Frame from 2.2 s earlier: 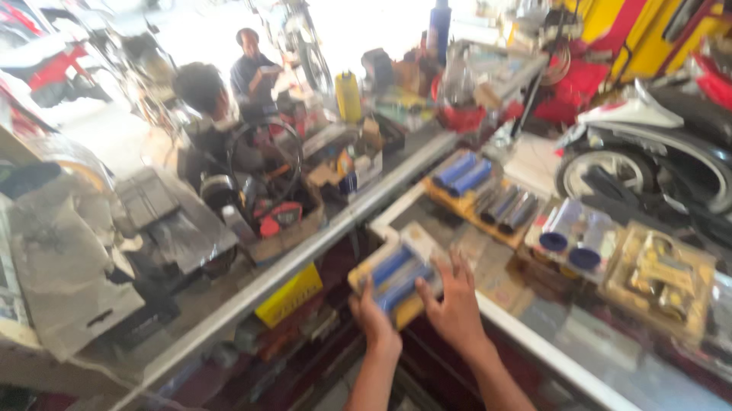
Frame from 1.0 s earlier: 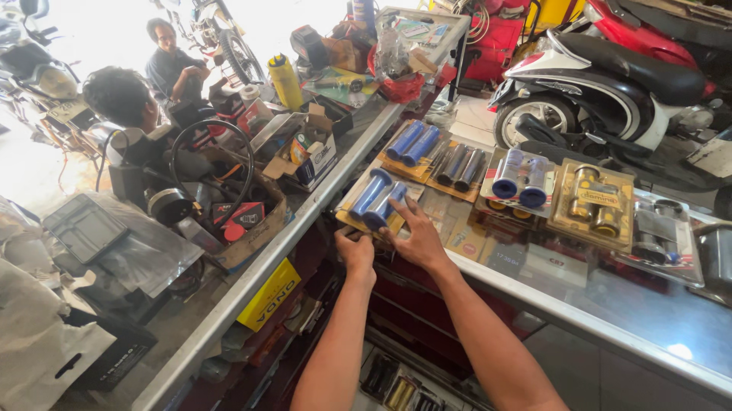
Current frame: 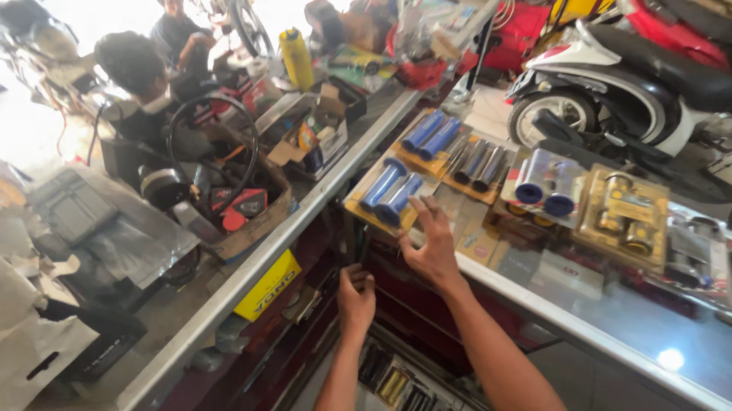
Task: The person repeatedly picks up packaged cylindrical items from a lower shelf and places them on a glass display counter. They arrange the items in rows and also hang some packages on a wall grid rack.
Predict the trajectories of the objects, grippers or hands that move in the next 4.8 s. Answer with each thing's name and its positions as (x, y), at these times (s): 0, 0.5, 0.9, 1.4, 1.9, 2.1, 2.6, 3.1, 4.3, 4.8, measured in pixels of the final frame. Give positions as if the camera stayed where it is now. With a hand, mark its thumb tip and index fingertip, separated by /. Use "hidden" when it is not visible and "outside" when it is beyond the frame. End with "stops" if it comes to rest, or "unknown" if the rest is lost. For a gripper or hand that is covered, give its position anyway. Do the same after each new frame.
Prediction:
packaged grey handlebar grips: (376, 365) (376, 365) (376, 365) (376, 365) (366, 356) (368, 356) (363, 356) (360, 356) (354, 362) (370, 389)
left hand: (370, 276)/(360, 267) (369, 321)/(354, 306) (381, 352)/(364, 340) (365, 359)/(354, 351) (360, 357)/(354, 355) (364, 358)/(355, 358) (369, 358)/(364, 361) (368, 360)/(368, 364) (361, 363)/(359, 369) (353, 371)/(351, 367)
right hand: (402, 230)/(413, 195) (396, 322)/(388, 306) (400, 346)/(398, 330) (383, 345)/(381, 334) (370, 336)/(366, 328) (372, 334)/(371, 325) (387, 343)/(378, 331) (384, 345)/(381, 332) (366, 347)/(375, 331) (362, 351)/(364, 337)

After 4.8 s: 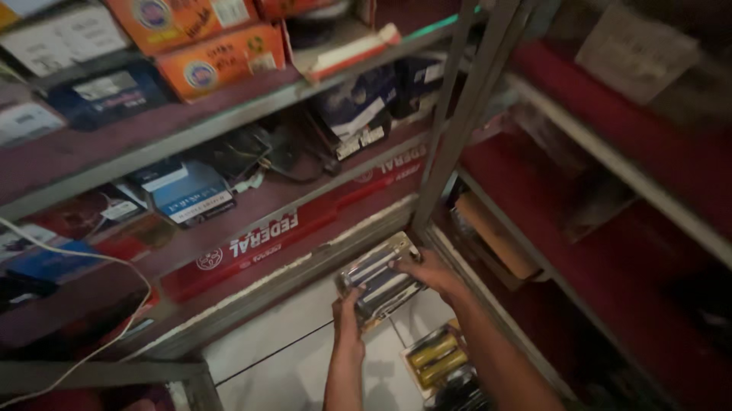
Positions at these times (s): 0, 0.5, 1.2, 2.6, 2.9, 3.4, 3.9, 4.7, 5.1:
packaged grey handlebar grips: (381, 277) (375, 232) hidden hidden hidden hidden hidden hidden hidden
left hand: (359, 290)/(361, 285) (341, 244)/(343, 235) unknown
right hand: (394, 267)/(409, 255) (404, 211)/(424, 191) unknown

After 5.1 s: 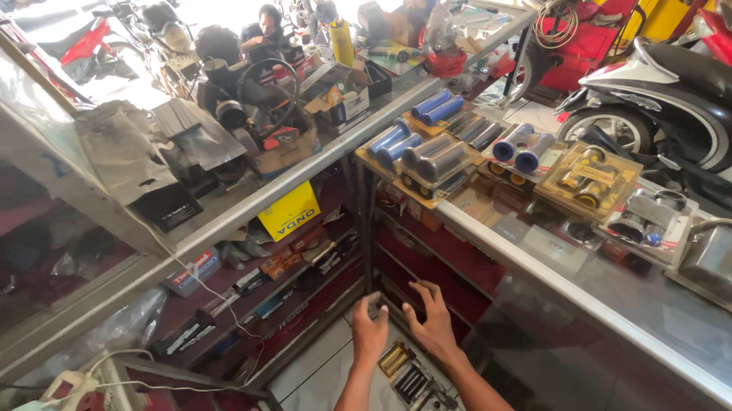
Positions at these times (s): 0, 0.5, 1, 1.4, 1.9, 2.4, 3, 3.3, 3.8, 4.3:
packaged yellow handlebar grips: (395, 361) (395, 361) (395, 361) (395, 361) (395, 361) (401, 350) (399, 348) (399, 348) (392, 348) (386, 336)
left hand: (384, 308)/(376, 295) (371, 337)/(362, 329) (389, 341)/(381, 334) (391, 342)/(386, 335) (396, 351)/(392, 347) (399, 361)/(391, 361) (404, 358)/(398, 357) (406, 358)/(399, 356) (391, 355)/(384, 362) (383, 344)/(376, 345)
right hand: (405, 305)/(412, 282) (399, 338)/(404, 323) (416, 335)/(418, 326) (413, 331)/(412, 321) (408, 334)/(409, 326) (410, 344)/(412, 337) (412, 358)/(404, 338) (410, 359)/(404, 341) (402, 354)/(399, 341) (399, 324)/(398, 317)

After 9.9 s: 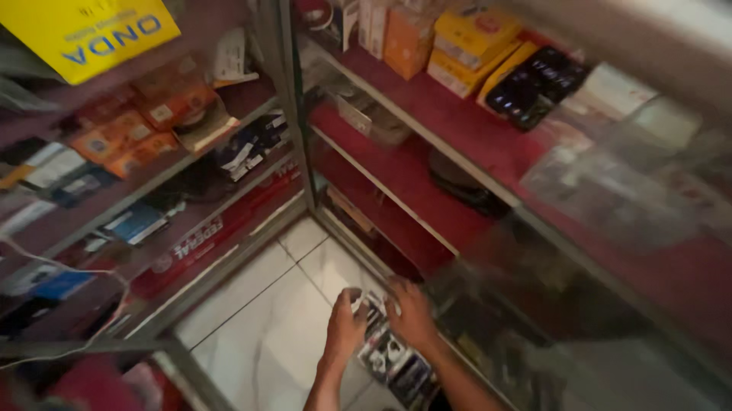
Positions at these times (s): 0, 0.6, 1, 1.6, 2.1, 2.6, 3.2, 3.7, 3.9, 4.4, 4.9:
clear pack of black and navy handlebar grips: (372, 316) (372, 316) (369, 316) (362, 324) (346, 311) (338, 315) (336, 318) (337, 320) (330, 313) (329, 321) (481, 261)
left hand: (366, 299)/(359, 289) (364, 312)/(359, 305) (360, 318)/(353, 319) (364, 331)/(364, 331) (338, 318)/(334, 321) (329, 309)/(322, 311) (315, 316)/(314, 315) (303, 321)/(308, 312) (302, 315)/(306, 302) (289, 327)/(300, 299) (283, 295)/(334, 272)
right hand: (390, 299)/(389, 278) (381, 297)/(380, 283) (383, 303)/(380, 294) (371, 321)/(370, 313) (359, 303)/(359, 291) (346, 289)/(350, 281) (364, 286)/(363, 276) (369, 287)/(365, 275) (361, 285)/(357, 273) (382, 273)/(372, 252) unknown

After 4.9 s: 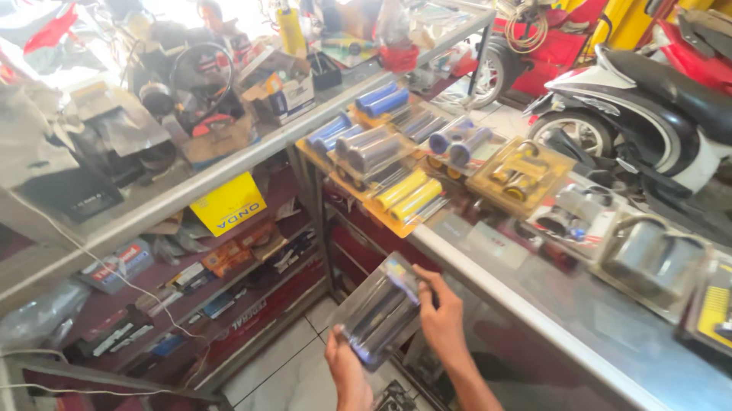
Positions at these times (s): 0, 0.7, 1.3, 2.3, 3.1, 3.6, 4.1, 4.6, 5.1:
clear pack of black and navy handlebar grips: (379, 311) (438, 268) (449, 235) (455, 231) (460, 235) (460, 235) (460, 235) hidden hidden
left hand: (338, 328)/(352, 321) (400, 282)/(412, 281) (416, 251)/(425, 250) (426, 247)/(429, 249) (398, 304)/(398, 302) (399, 353)/(394, 342) (392, 377)/(389, 366) (392, 374)/(389, 366) (389, 377)/(385, 371)
right hand: (422, 284)/(418, 267) (480, 254)/(484, 233) (442, 273)/(465, 228) (449, 265)/(474, 227) (411, 332)/(415, 309) (413, 370)/(416, 345) (407, 372)/(405, 354) (397, 368)/(396, 354) (397, 364)/(395, 351)

